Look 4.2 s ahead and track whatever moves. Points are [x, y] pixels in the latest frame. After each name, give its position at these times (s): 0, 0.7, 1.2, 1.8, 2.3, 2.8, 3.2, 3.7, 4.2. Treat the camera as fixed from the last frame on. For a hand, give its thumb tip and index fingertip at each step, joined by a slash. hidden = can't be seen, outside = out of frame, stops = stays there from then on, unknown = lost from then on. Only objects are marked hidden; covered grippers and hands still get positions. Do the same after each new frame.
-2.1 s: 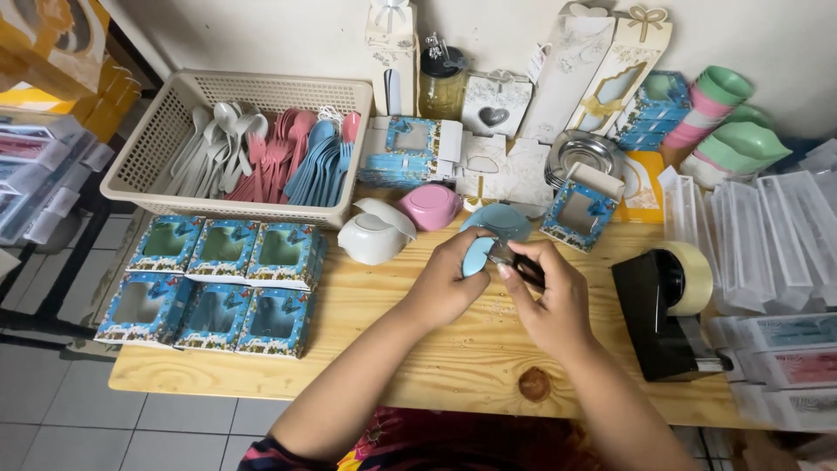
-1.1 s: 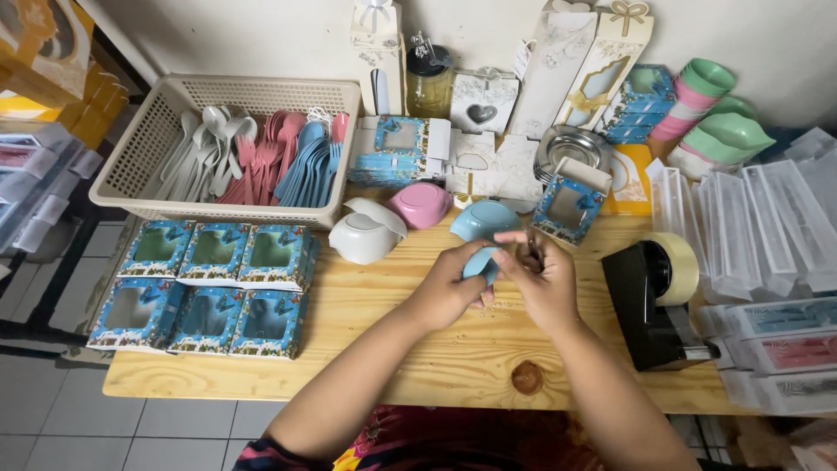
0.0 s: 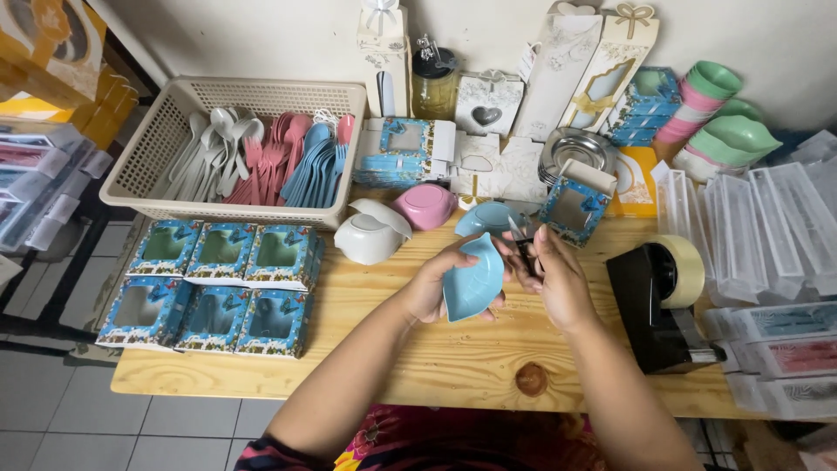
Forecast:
light blue leaf-shaped dish: [473, 277] [472, 271] [479, 280] [502, 233] [486, 235] [470, 247] [479, 262] [482, 266] [494, 281]
small black-handled cutter: [526, 249] [539, 251] [535, 255] [552, 250] [523, 268] [528, 244] [517, 261] [519, 259] [552, 234]
left hand: [477, 266]/[506, 249] [460, 234]/[494, 236] [482, 237]/[506, 258] [469, 235]/[492, 223] [470, 230]/[476, 206] [498, 271]/[492, 224] [487, 281]/[504, 237] [487, 285]/[510, 241] [495, 293]/[517, 252]
right hand: [547, 229]/[512, 233] [549, 230]/[529, 235] [504, 259]/[508, 246] [525, 241]/[540, 250] [496, 261]/[512, 277] [529, 254]/[513, 243] [514, 263]/[508, 237] [509, 265]/[506, 236] [541, 240]/[546, 216]

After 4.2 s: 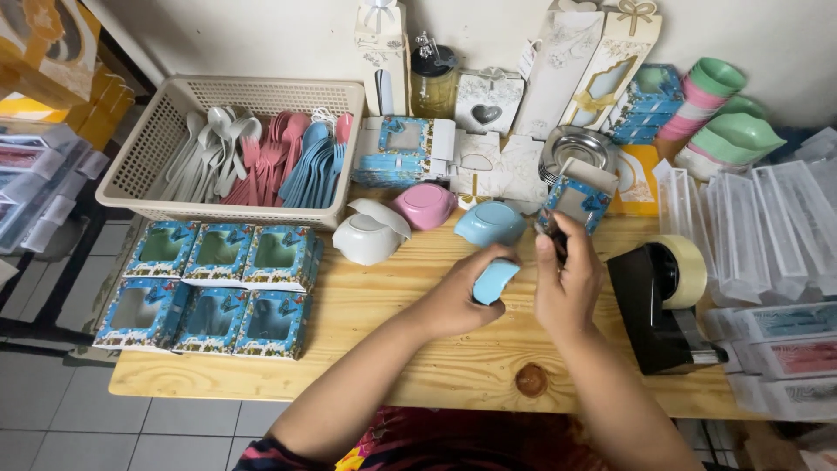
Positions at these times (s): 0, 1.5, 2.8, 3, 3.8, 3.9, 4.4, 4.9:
light blue leaf-shaped dish: [494, 281] [485, 279] [488, 291] [489, 292] [487, 290] [485, 288] [480, 290] [480, 292]
small black-handled cutter: [553, 234] [541, 252] [552, 250] [554, 246] [535, 252] [537, 258] [533, 269] [535, 271]
left hand: [495, 294]/[517, 252] [507, 276]/[509, 274] [509, 296]/[518, 289] [509, 299]/[516, 291] [508, 293]/[513, 284] [508, 290]/[513, 281] [502, 293]/[509, 285] [501, 297]/[510, 287]
right hand: [542, 241]/[547, 216] [521, 251]/[534, 213] [535, 250]/[564, 207] [541, 255]/[549, 213] [544, 255]/[516, 235] [536, 263]/[513, 237] [537, 262]/[514, 254] [529, 274]/[509, 254]

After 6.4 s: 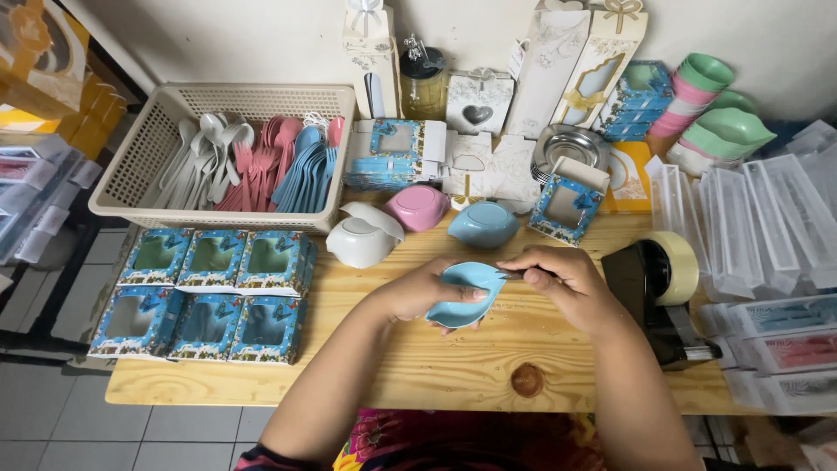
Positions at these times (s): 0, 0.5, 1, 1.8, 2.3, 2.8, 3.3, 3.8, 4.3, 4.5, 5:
light blue leaf-shaped dish: [466, 293] [470, 281] [480, 277] [495, 237] [484, 243] [459, 261] [475, 288] [468, 284] [472, 287] [468, 284] [474, 289]
small black-handled cutter: [524, 272] [529, 259] [541, 255] [559, 248] [545, 260] [522, 249] [525, 264] [522, 269] [531, 264] [524, 269] [538, 261]
left hand: [486, 299]/[495, 291] [481, 278]/[491, 262] [482, 272]/[489, 262] [454, 230]/[460, 220] [470, 249]/[452, 204] [476, 245]/[472, 226] [498, 284]/[503, 268] [490, 281]/[499, 274] [495, 283]/[501, 279] [491, 280]/[497, 275] [496, 283]/[504, 273]
right hand: [522, 264]/[499, 262] [498, 267]/[500, 251] [512, 249]/[521, 252] [536, 235]/[541, 244] [523, 245]/[526, 258] [530, 248]/[501, 233] [507, 268]/[494, 234] [509, 274]/[514, 225] [513, 266]/[537, 222] [509, 272]/[528, 221] [520, 257]/[553, 220]

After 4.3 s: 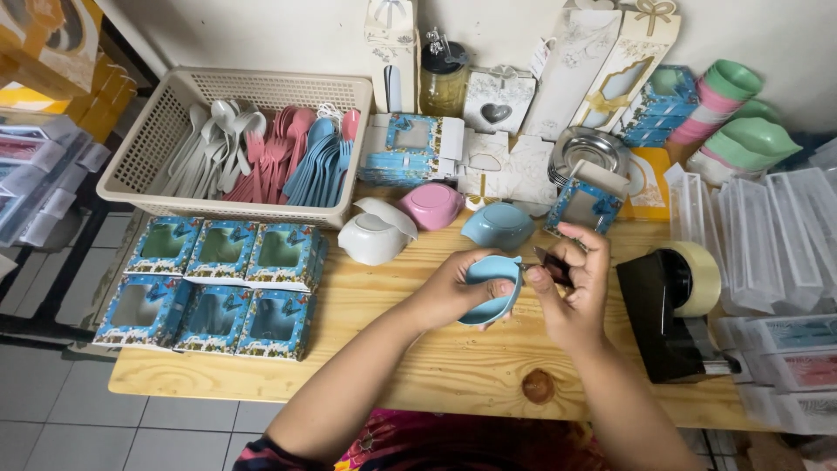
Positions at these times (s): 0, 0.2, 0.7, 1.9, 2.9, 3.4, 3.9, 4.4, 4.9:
light blue leaf-shaped dish: [490, 289] [486, 285] [491, 291] [488, 269] [494, 286] [511, 230] [476, 240] [478, 250] [501, 278]
small black-handled cutter: [551, 268] [543, 272] [558, 265] [569, 247] [559, 258] [576, 256] [542, 256] [526, 270] [535, 261]
left hand: [514, 286]/[520, 282] [509, 283]/[515, 278] [515, 285]/[523, 276] [501, 256]/[502, 241] [523, 286]/[525, 270] [467, 232]/[495, 223] [505, 276]/[476, 197] [499, 287]/[488, 217] [508, 315]/[515, 245]
right hand: [532, 269]/[559, 225] [528, 276]/[550, 223] [539, 260]/[576, 223] [545, 235]/[539, 231] [539, 252]/[562, 217] [544, 251]/[542, 261] [534, 263]/[519, 247] [505, 269]/[514, 264] [518, 264]/[527, 257]

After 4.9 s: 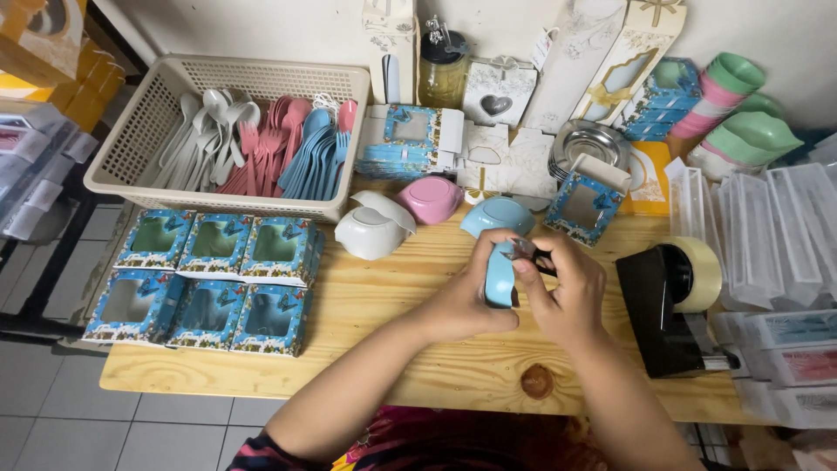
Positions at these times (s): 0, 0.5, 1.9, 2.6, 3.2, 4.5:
light blue leaf-shaped dish: [500, 273] [485, 256] [491, 262] [495, 262] [495, 263] [484, 253]
small black-handled cutter: [535, 256] [522, 268] [525, 258] [537, 279] [541, 273] [520, 262]
left hand: [507, 311]/[514, 241] [499, 295]/[503, 227] [508, 302]/[512, 235] [504, 302]/[511, 235] [502, 301]/[511, 234] [503, 295]/[507, 231]
right hand: [518, 260]/[526, 253] [504, 273]/[513, 262] [507, 259]/[519, 252] [507, 265]/[512, 279] [509, 262]/[511, 280] [511, 255]/[522, 249]

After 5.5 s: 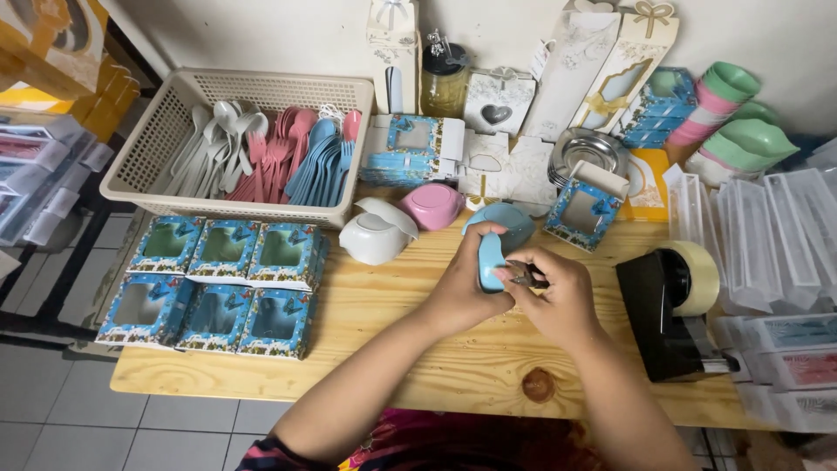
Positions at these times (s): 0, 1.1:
left hand: [503, 295]/[504, 233] [510, 279]/[484, 218]

